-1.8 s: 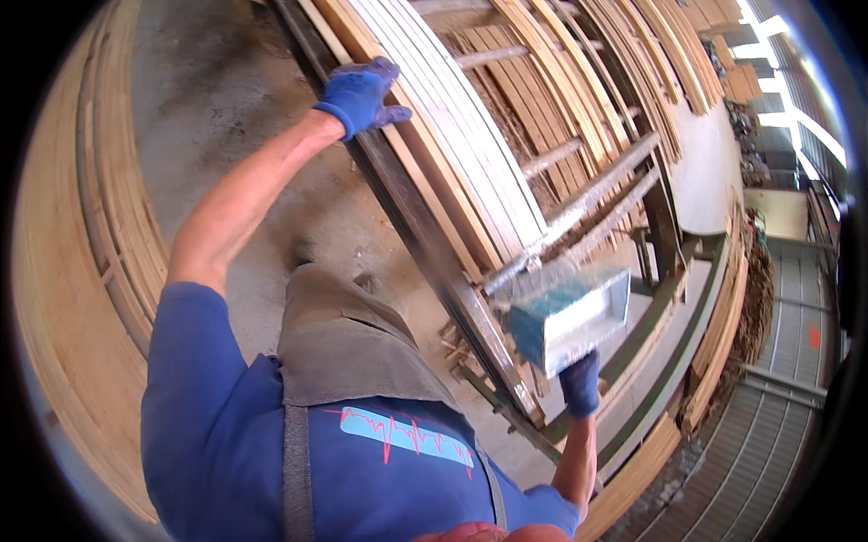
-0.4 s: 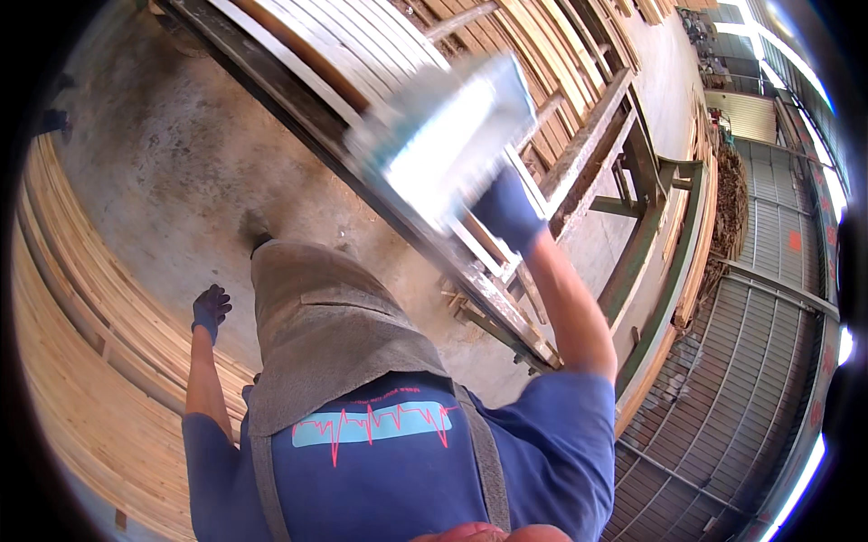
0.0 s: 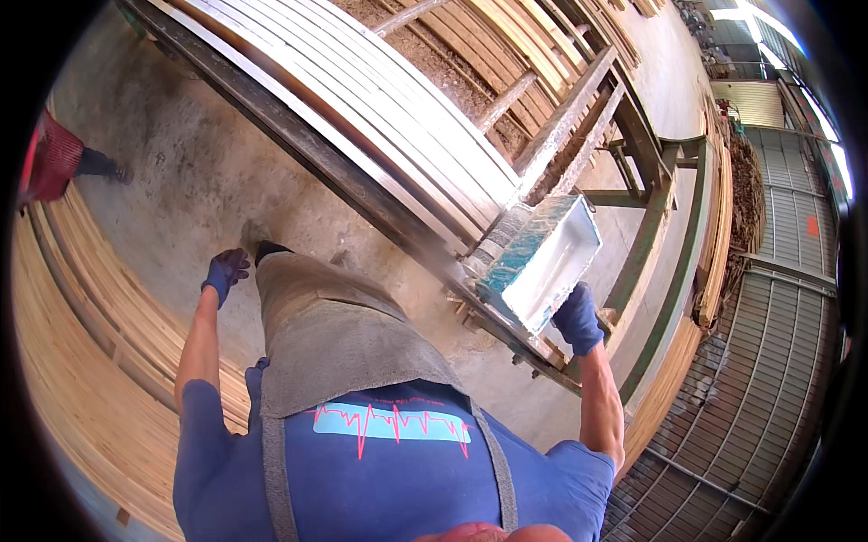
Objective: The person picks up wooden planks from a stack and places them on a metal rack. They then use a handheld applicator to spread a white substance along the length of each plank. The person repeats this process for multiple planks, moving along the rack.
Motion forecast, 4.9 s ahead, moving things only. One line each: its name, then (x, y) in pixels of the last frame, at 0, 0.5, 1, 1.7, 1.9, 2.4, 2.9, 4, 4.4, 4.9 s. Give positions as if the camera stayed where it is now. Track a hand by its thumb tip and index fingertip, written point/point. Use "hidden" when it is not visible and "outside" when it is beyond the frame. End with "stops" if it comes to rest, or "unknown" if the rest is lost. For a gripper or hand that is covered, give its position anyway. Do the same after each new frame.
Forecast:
teal box-shaped glue applicator: (540, 264) (480, 148) (470, 161) hidden hidden hidden hidden hidden hidden hidden
left hand: (241, 251)/(245, 257) (234, 242)/(239, 247) (207, 251)/(213, 260) (127, 117)/(134, 119) (96, 155)/(103, 156) (76, 163)/(80, 166) (72, 100)/(77, 106) (61, 125)/(64, 128) unknown
right hand: (542, 298)/(542, 283) (495, 187)/(490, 177) (471, 205)/(474, 190) outside unknown

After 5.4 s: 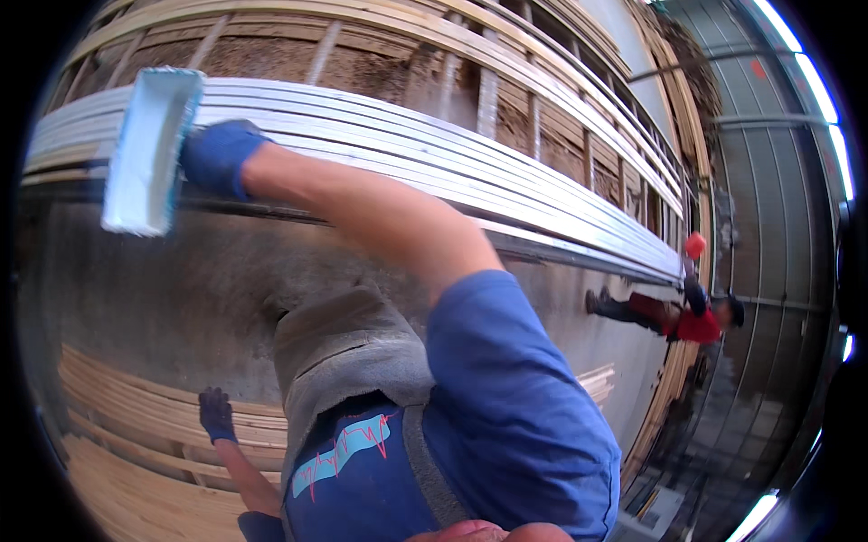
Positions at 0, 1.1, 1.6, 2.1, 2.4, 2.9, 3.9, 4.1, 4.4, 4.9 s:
teal box-shaped glue applicator: (152, 152) (504, 193) (127, 106) hidden hidden hidden (154, 86) (79, 89) hidden hidden
left hand: (206, 396)/(215, 387) (251, 369)/(260, 371) (166, 361)/(175, 362) (101, 326)/(108, 325) (91, 343)/(98, 343) (51, 323)/(61, 325) (55, 291)/(61, 297) (57, 306)/(64, 309) (62, 346)/(68, 347) (46, 319)/(51, 320)
right hand: (197, 172)/(203, 168) (506, 213)/(498, 204) (138, 118)/(139, 112) unknown

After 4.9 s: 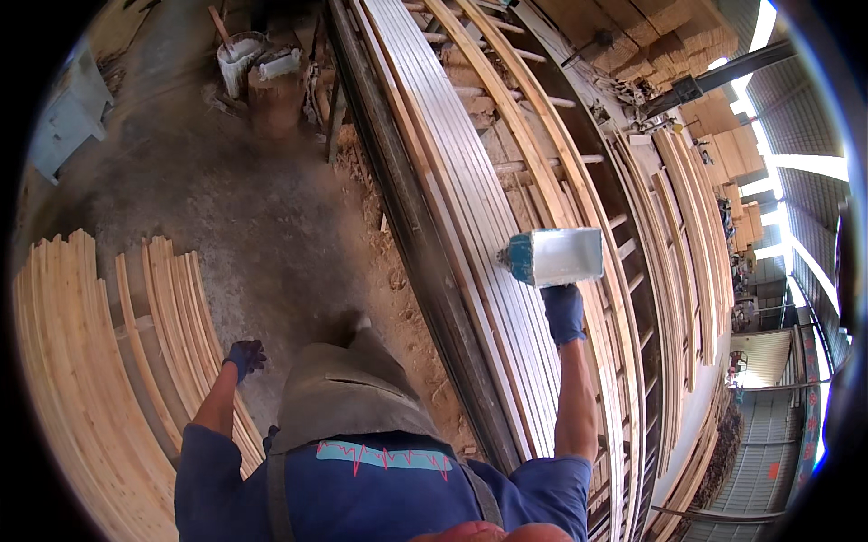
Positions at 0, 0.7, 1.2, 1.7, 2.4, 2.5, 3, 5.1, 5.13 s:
teal box-shaped glue applicator: (555, 256) (527, 219) (452, 130) (420, 43) (336, 8) (356, 18) (358, 83) (318, 5) (318, 5)
left hand: (261, 340)/(264, 347) (236, 301)/(239, 314) (252, 201)/(255, 211) (233, 179)/(237, 185) (182, 147)/(185, 157) (184, 147)/(186, 157) (218, 124)/(217, 132) outside outside
right hand: (545, 278)/(548, 272) (527, 255)/(523, 259) (457, 162)/(459, 166) (411, 55)/(415, 61) (334, 28)/(338, 31) (349, 47)/(356, 50) (360, 197)/(376, 194) (457, 72)/(461, 80) (458, 76)/(462, 83)

